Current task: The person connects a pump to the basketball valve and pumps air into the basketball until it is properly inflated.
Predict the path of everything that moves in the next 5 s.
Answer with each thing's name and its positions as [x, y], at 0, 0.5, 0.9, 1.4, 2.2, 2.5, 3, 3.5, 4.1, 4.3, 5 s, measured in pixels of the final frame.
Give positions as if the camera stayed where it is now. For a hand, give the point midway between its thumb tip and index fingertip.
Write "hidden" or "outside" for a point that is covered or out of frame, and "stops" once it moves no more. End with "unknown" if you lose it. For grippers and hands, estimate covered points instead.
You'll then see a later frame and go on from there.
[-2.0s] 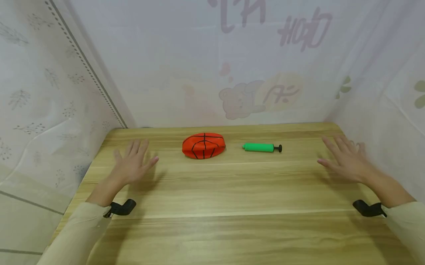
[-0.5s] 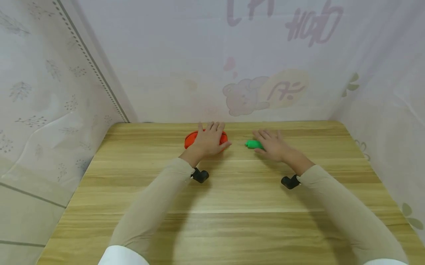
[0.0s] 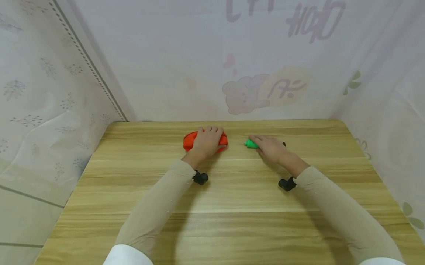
small orange basketball: [205, 141] [204, 143] [203, 144] [205, 147] [207, 150] [207, 151] [207, 153] stops
green hand pump with black plunger: [263, 144] [264, 145] [265, 151] [263, 154] [260, 156] [259, 156] [259, 157] [256, 158] [253, 160] [251, 159] [249, 163]
left hand: [218, 139] [215, 141] [213, 143] [213, 147] [214, 150] [214, 149] [218, 152] [216, 154] stops
right hand: [248, 143] [248, 144] [247, 149] [243, 152] [241, 153] [240, 154] [240, 156] [236, 158] [233, 160] stops

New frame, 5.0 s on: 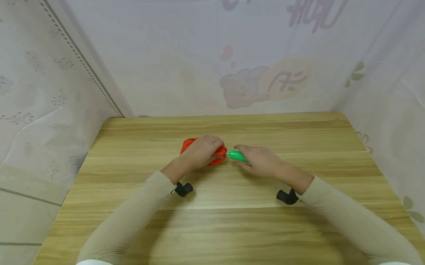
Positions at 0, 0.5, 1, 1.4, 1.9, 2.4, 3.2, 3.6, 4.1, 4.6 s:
small orange basketball: [204, 151] [192, 138] [190, 136] stops
green hand pump with black plunger: [248, 158] [235, 150] [229, 154] [229, 154] [228, 156] [225, 157] [226, 158] [222, 156] stops
left hand: [216, 152] [205, 141] [209, 144] [234, 159] [235, 164] [232, 165] [233, 164] [230, 164] [228, 161] [229, 160]
right hand: [232, 157] [245, 155] [239, 172] [240, 172] [240, 174] [257, 187] [243, 175] [249, 179] [265, 184] [246, 172]

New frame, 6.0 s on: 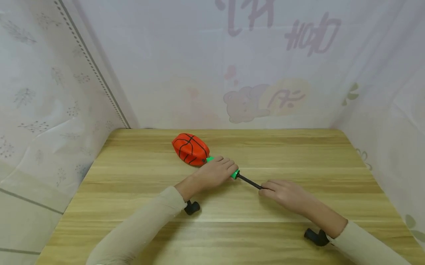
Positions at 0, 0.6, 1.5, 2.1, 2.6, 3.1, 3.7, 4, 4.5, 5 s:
right hand: [258, 195] [240, 183] [263, 196] [241, 184] [259, 194] [258, 193] [241, 185] [254, 193] [258, 194] [241, 184]

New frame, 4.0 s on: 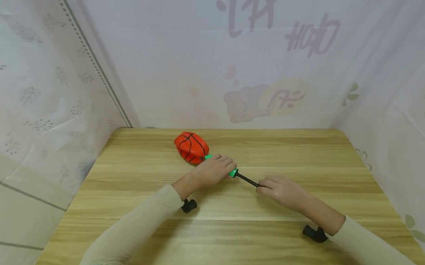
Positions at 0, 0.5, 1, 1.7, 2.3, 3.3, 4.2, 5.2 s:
right hand: [254, 192] [258, 192] [241, 183] [267, 200] [240, 185] [252, 190] [265, 198] [240, 186]

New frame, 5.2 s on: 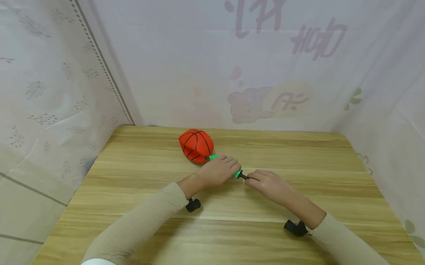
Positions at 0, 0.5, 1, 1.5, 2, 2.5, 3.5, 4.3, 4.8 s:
right hand: [242, 186] [268, 201] [245, 188] [247, 189] [266, 199] [244, 187] [261, 199] [247, 196] [264, 203]

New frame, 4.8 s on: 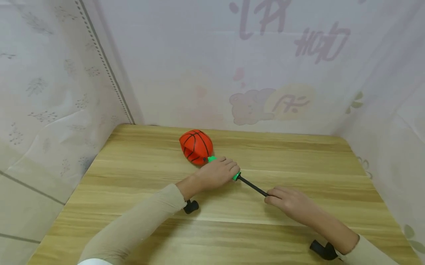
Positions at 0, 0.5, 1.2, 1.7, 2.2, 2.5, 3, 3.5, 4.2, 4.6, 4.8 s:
right hand: [264, 204] [240, 190] [264, 203] [245, 191] [239, 190] [254, 201] [251, 195] [239, 188] [255, 198] [238, 188] [238, 187]

